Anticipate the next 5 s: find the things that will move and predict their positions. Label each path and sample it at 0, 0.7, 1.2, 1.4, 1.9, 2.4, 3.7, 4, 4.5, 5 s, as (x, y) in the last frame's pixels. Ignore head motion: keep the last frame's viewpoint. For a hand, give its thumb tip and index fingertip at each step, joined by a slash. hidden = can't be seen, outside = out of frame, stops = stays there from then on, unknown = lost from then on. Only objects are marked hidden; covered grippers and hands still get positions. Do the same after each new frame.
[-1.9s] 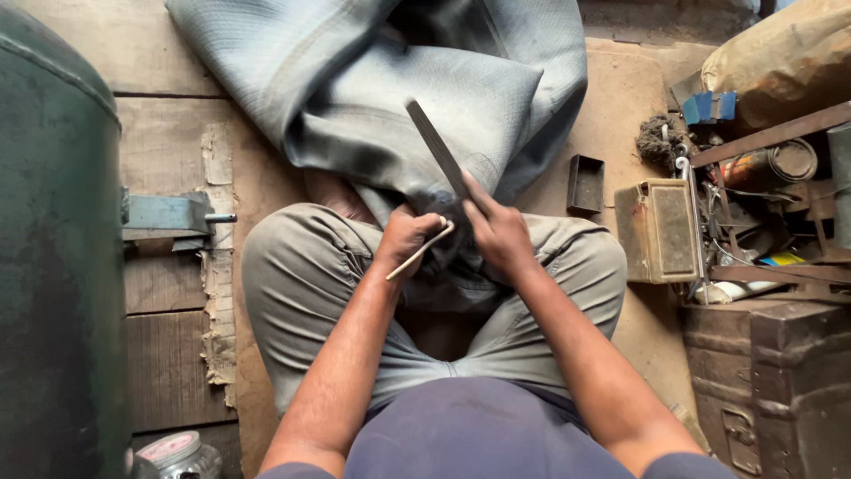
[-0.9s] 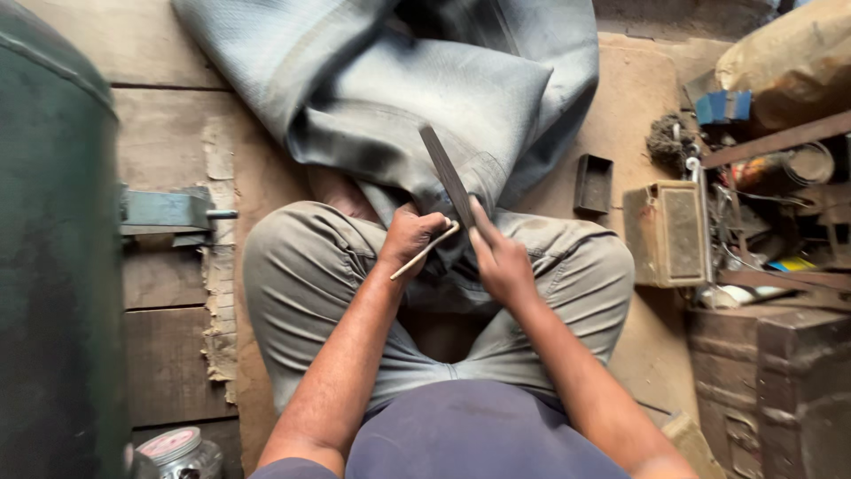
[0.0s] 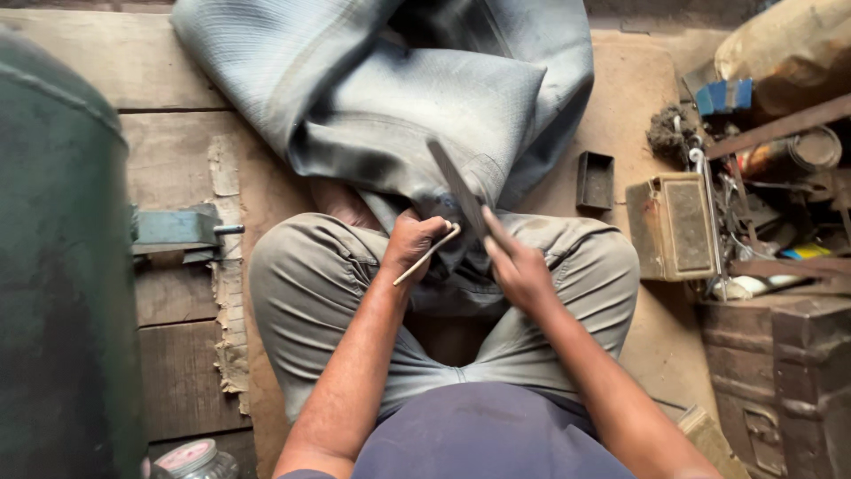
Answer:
metal rasp file: (464, 197) (484, 231) (474, 181) (484, 229) (488, 152) (470, 154) (488, 161) (500, 200) (478, 207) (494, 245)
grey rubber inner tube with valve stem: (415, 101) (419, 96) (425, 96) (421, 91) (426, 89) (423, 82) (434, 104) (433, 101) (418, 99) (404, 96)
left hand: (446, 220)/(449, 212) (450, 221)/(453, 208) (451, 222)/(456, 206) (452, 226)/(456, 209) (452, 218)/(457, 202) (422, 176)/(455, 188) (464, 216)/(467, 218) (459, 215)/(459, 216) stops
right hand: (491, 243)/(488, 210) (509, 277)/(506, 245) (501, 233)/(499, 200) (507, 280)/(505, 248) (504, 198)/(502, 168) (494, 197)/(490, 170) (507, 212)/(506, 179) (516, 252)/(518, 219) (498, 258)/(501, 224) (516, 297)/(516, 262)

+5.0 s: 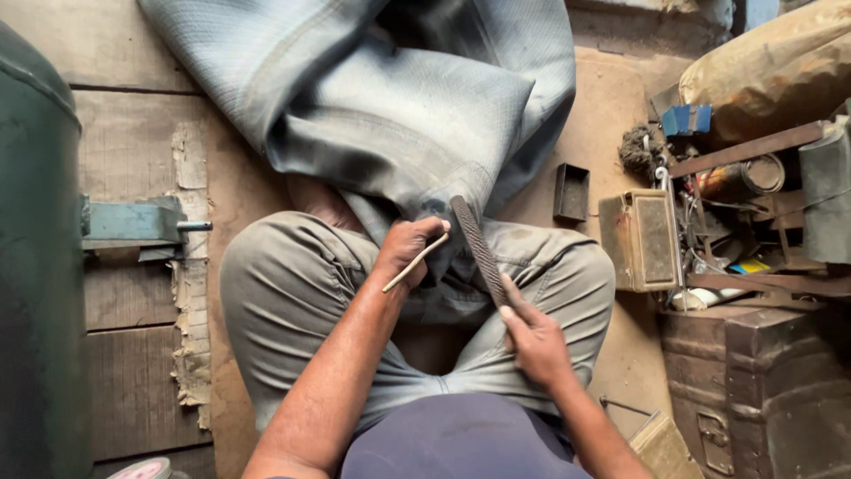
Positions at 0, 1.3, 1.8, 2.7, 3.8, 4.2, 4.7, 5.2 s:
metal rasp file: (481, 253) (457, 204) (473, 232) (461, 178) (457, 165) (476, 215) (488, 238) (495, 236)
right hand: (503, 305)/(502, 270) (477, 256)/(479, 222) (492, 284)/(495, 249) (482, 234)/(483, 201) (471, 217)/(476, 182) (493, 267)/(496, 231) (506, 291)/(508, 257) (516, 291)/(517, 256)

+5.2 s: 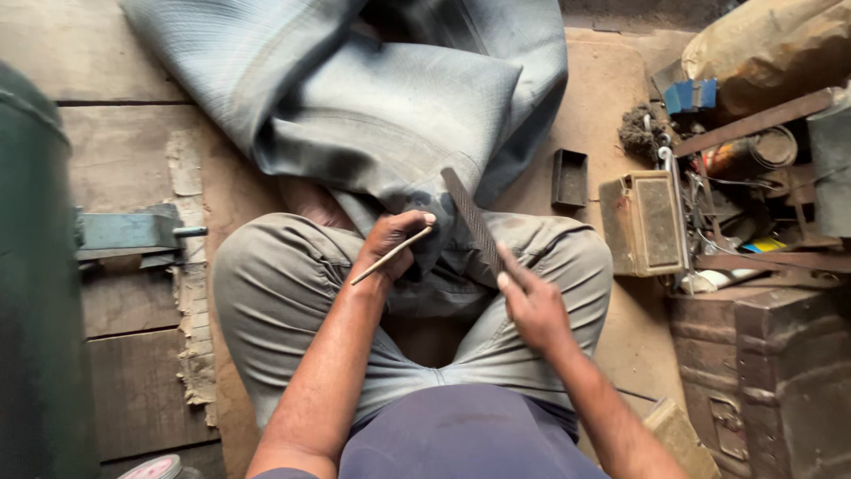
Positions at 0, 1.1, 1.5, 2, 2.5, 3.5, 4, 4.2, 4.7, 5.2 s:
metal rasp file: (477, 225) (471, 204) (449, 161) (472, 167) (468, 158) (454, 177) (466, 209) (458, 144) (465, 171) (489, 186)
grey rubber inner tube with valve stem: (384, 93) (382, 89) (390, 92) (415, 90) (414, 84) (393, 94) (381, 90) (389, 93) stops
left hand: (425, 217)/(428, 218) (421, 214)/(426, 218) (428, 218)/(430, 221) (410, 236)/(413, 218) (442, 213)/(421, 203) (436, 221)/(430, 213) (431, 217)/(427, 205) (434, 220)/(434, 203) (441, 227)/(440, 201) (445, 230)/(446, 199)
right hand: (502, 279)/(502, 244) (495, 253)/(496, 218) (469, 208)/(471, 176) (482, 215)/(482, 186) (480, 209)/(478, 182) (470, 225)/(472, 190) (483, 265)/(483, 229) (469, 190)/(474, 156) (478, 216)/(481, 185) (502, 242)/(509, 218)

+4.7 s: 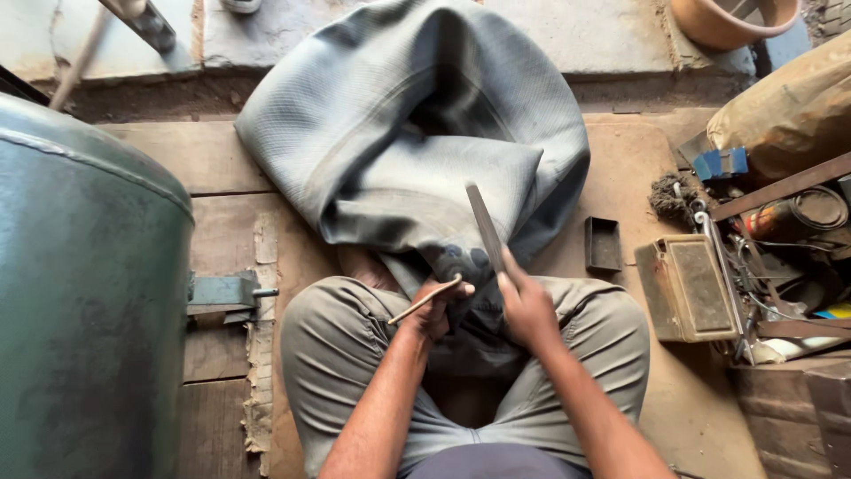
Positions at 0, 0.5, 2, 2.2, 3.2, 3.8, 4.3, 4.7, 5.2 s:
metal rasp file: (489, 236) (512, 248) (499, 290) (486, 277) (492, 262) (494, 261) (483, 208) (472, 231) (490, 270)
right hand: (503, 276)/(505, 248) (527, 301)/(534, 278) (529, 344)/(524, 316) (508, 329)/(506, 299) (522, 316)/(519, 289) (531, 310)/(523, 285) (502, 254)/(501, 230) (491, 278)/(489, 252) (510, 327)/(507, 299)

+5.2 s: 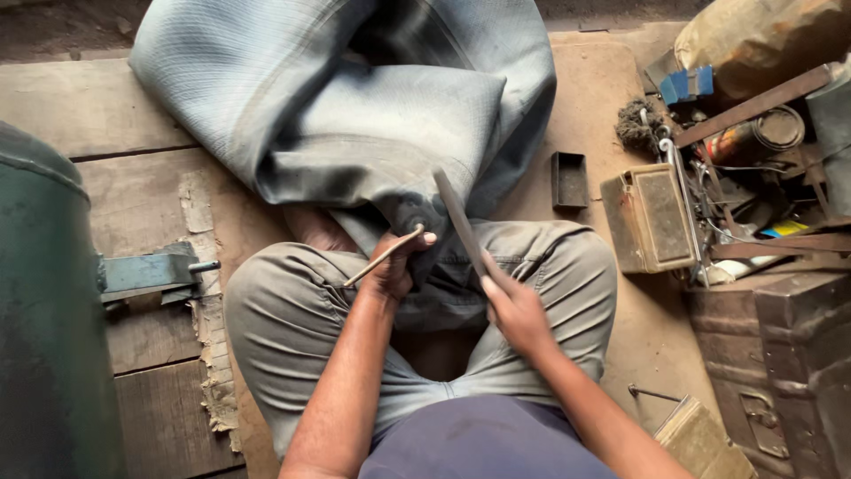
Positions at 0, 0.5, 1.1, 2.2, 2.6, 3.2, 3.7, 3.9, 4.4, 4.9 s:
metal rasp file: (463, 228) (467, 248) (466, 252) (469, 226) (442, 165) (435, 158) (439, 195) (447, 166) (423, 163) (434, 201)
grey rubber inner tube with valve stem: (375, 113) (376, 115) (376, 117) (375, 116) (375, 121) (376, 118) (379, 124) (370, 125) stops
right hand: (486, 286)/(482, 256) (494, 300)/(490, 271) (491, 307)/(487, 276) (494, 282)/(491, 252) (459, 220)/(458, 193) (455, 210)/(453, 184) (458, 252)/(455, 223) (465, 221)/(463, 196) (445, 217)/(443, 192) (455, 254)/(451, 227)

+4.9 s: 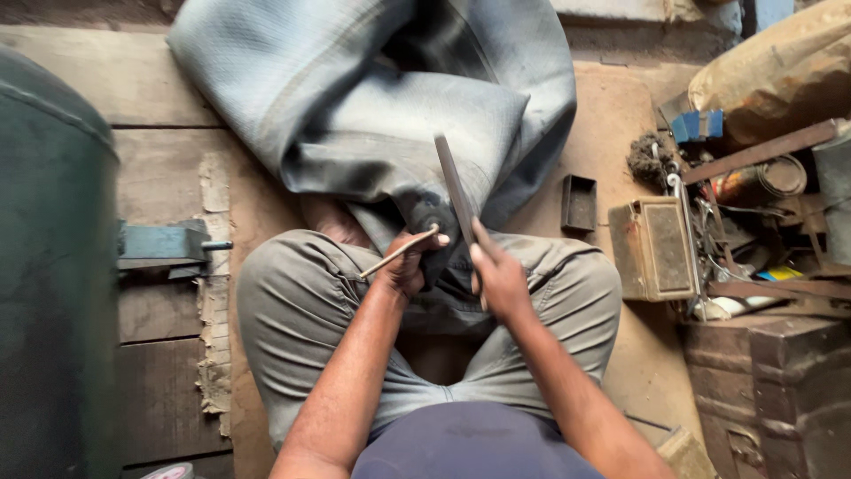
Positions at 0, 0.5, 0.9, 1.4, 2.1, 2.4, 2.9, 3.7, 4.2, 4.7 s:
metal rasp file: (459, 197) (481, 239) (476, 196) (459, 174) (509, 135) (497, 182) (485, 162) (478, 175) (466, 209) (442, 197)
grey rubber inner tube with valve stem: (402, 117) (397, 116) (400, 109) (410, 115) (422, 109) (426, 104) (425, 102) (428, 123) (409, 118) (399, 118)
left hand: (444, 239)/(444, 223) (445, 241)/(446, 219) (447, 243)/(447, 221) (453, 245)/(455, 224) (453, 239)/(451, 212) (457, 235)/(454, 213) (461, 234)/(457, 219) (440, 227)/(447, 216) (446, 222)/(450, 215) (442, 230)/(448, 215)
right hand: (475, 250)/(472, 223) (504, 291)/(499, 263) (501, 248)/(494, 223) (481, 218)/(479, 195) (520, 181)/(525, 154) (514, 202)/(507, 206) (493, 218)/(495, 216) (484, 235)/(498, 244) (491, 260)/(488, 234) (472, 245)/(469, 210)

